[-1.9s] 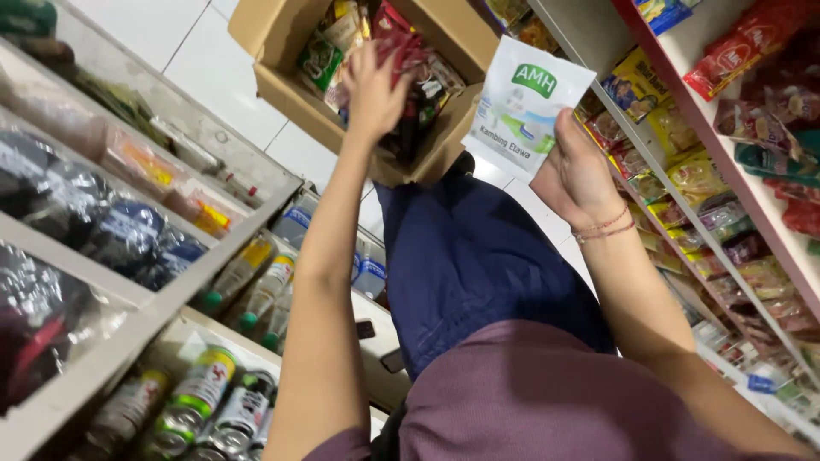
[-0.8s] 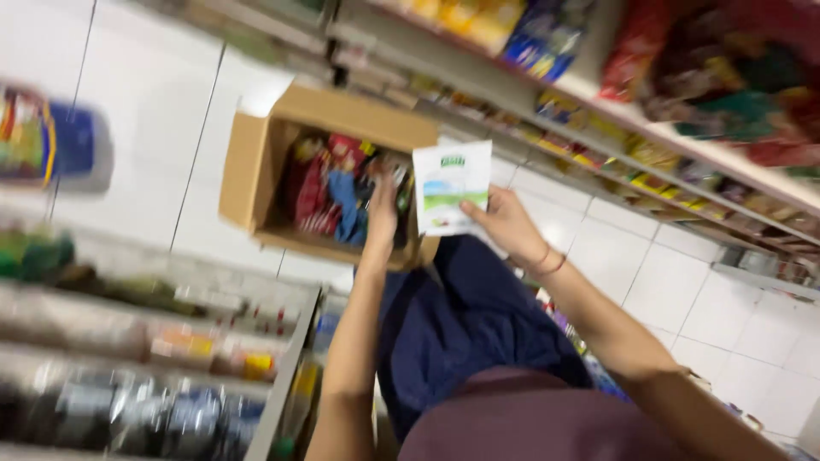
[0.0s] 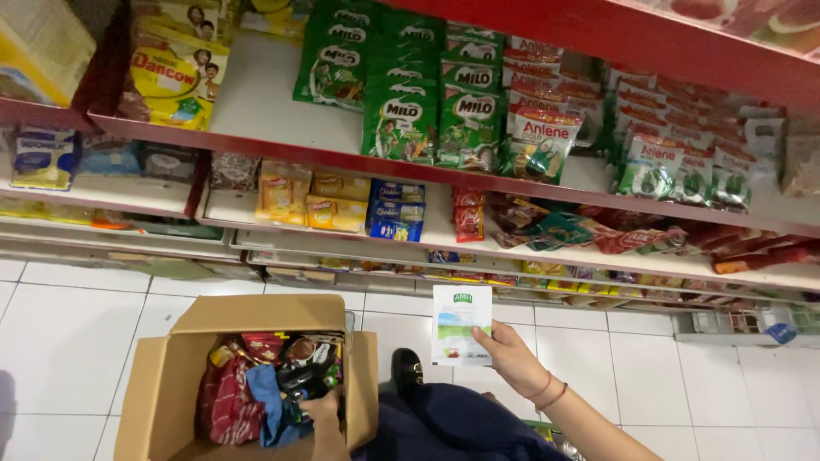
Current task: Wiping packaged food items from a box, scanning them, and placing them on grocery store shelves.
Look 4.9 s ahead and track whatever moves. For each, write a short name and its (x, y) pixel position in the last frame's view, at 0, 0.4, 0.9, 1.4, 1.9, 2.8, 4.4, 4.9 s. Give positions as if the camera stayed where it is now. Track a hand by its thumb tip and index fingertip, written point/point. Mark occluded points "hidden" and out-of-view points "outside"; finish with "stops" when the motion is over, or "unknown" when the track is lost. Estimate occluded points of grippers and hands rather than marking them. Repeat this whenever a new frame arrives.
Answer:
white AMH milk sachet: (461, 324) (459, 324) (459, 311) (511, 275) (545, 253) (511, 262) (608, 279) (743, 292)
black barcode scanner: (305, 380) (316, 373) (321, 385) outside (678, 446) (634, 418) hidden hidden
left hand: (344, 384)/(297, 399) (334, 389)/(313, 390) (331, 385)/(326, 377) outside/(423, 406) outside/(536, 423) outside/(550, 422) unknown
right hand: (473, 329)/(459, 325) (470, 327)/(455, 325) (474, 315)/(458, 314) (526, 285)/(505, 277) (575, 262)/(538, 248) (543, 267)/(508, 260) (622, 296)/(604, 285) (754, 314)/(733, 294)

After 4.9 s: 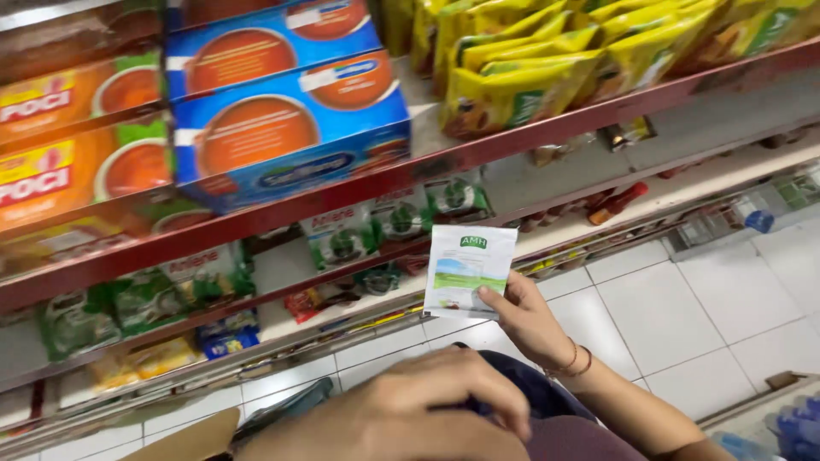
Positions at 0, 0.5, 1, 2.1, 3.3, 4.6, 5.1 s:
white AMH milk sachet: (469, 271) (500, 271) (495, 287) hidden hidden (500, 171) (501, 167)
left hand: outside/(522, 449) (522, 304)/(499, 250) (485, 263)/(489, 275) (488, 176)/(485, 142) (498, 181)/(481, 157) (500, 185)/(475, 151) (501, 179)/(474, 144)
right hand: (481, 292)/(466, 276) (492, 318)/(497, 273) (488, 325)/(483, 298) (510, 160)/(517, 133) (508, 157)/(517, 140) (507, 164)/(520, 145) (509, 164)/(518, 139)

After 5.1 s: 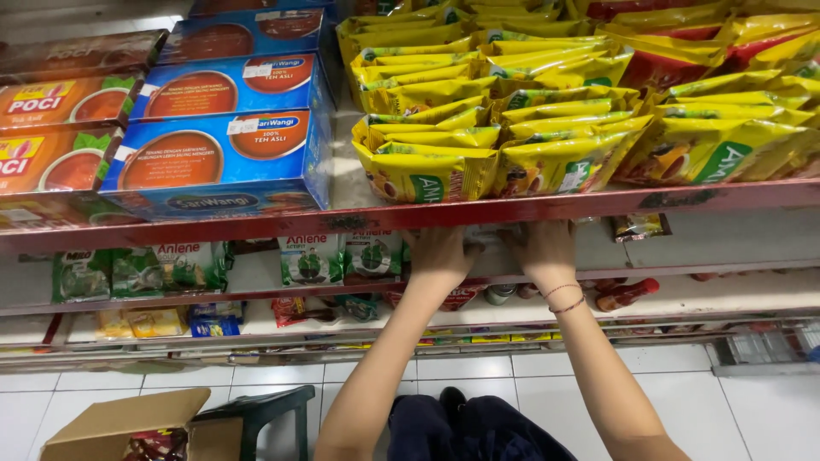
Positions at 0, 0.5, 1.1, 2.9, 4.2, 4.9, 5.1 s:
white AMH milk sachet: (487, 236) (492, 230) (471, 217) stops
blue cloth: outside outside outside outside (169, 444) outside outside
black Chocolatos sachet: hidden hidden hidden hidden hidden (115, 449) outside
left hand: (483, 249)/(465, 206) (483, 239)/(467, 203) (334, 403)/(332, 381) unknown
right hand: (502, 233)/(518, 211) (507, 227)/(525, 210) (391, 322)/(385, 308) (154, 457)/(143, 452) (200, 400)/(192, 389) (106, 440)/(105, 437) outside/(28, 458)

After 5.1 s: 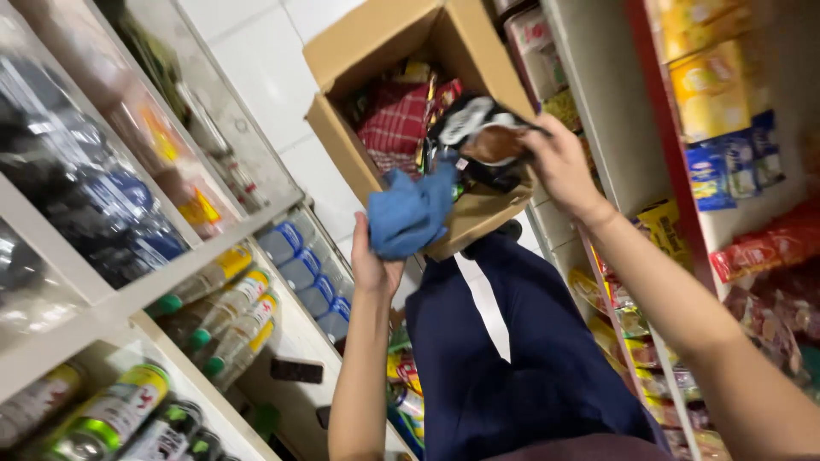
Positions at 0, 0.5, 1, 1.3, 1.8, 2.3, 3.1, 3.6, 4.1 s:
blue cloth: (410, 214) outside outside outside outside outside outside outside outside
black Chocolatos sachet: (487, 138) (639, 241) (786, 448) (780, 416) outside outside outside outside outside
left hand: (363, 215)/(390, 199) (682, 437)/(718, 402) outside outside outside outside outside outside outside
right hand: (523, 138)/(517, 130) (673, 276)/(638, 261) outside/(796, 402) outside outside outside outside outside outside

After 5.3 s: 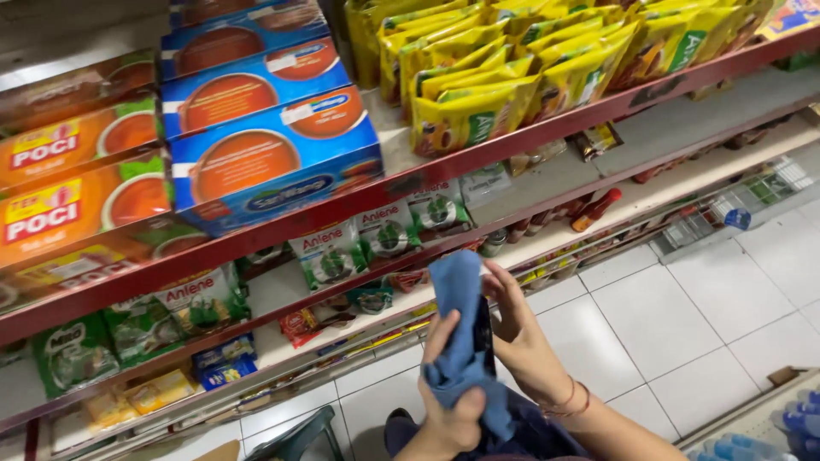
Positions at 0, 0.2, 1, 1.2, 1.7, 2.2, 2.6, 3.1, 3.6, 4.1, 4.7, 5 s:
blue cloth: (461, 339) (561, 261) (676, 191) (656, 180) (667, 188) (678, 212) (699, 198) (667, 241) outside outside outside outside
black Chocolatos sachet: (486, 333) (508, 308) (578, 248) (595, 235) (497, 293) (599, 238) (593, 281) (523, 298) (454, 315) (289, 447) outside outside
left hand: (468, 385)/(450, 314) (505, 328)/(483, 281) (563, 315)/(574, 268) (532, 311)/(532, 272) (609, 300)/(605, 242) (554, 326)/(553, 286) (582, 315)/(581, 265) (578, 336)/(555, 283) (448, 439)/(437, 384) outside outside outside
right hand: (473, 333)/(481, 271) (538, 352)/(499, 288) (632, 245)/(566, 237) (653, 227)/(587, 214) (589, 252)/(546, 250) (646, 217)/(595, 197) (605, 256)/(557, 254) (564, 292)/(523, 283) (488, 273)/(438, 289) (289, 453)/(280, 416) outside outside

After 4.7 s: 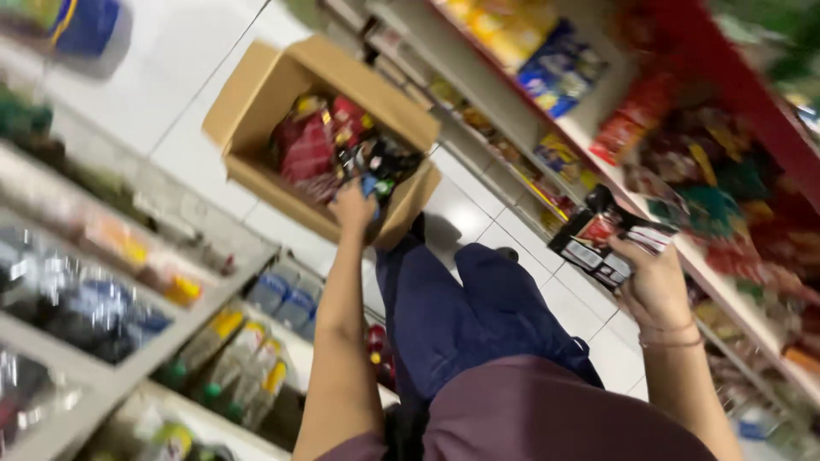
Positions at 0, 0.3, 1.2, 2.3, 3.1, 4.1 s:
blue cloth: (372, 192) (358, 203) (358, 203) hidden hidden hidden
red checked cloth: (305, 151) (305, 151) (498, 201) (749, 389) outside outside
black Chocolatos sachet: (610, 241) (556, 231) (554, 243) outside outside outside
left hand: (371, 194)/(356, 176) (369, 174)/(354, 156) (514, 222)/(499, 171) (815, 454)/outside outside outside
right hand: (612, 238)/(621, 218) (576, 216)/(564, 209) (573, 242)/(551, 228) outside outside outside

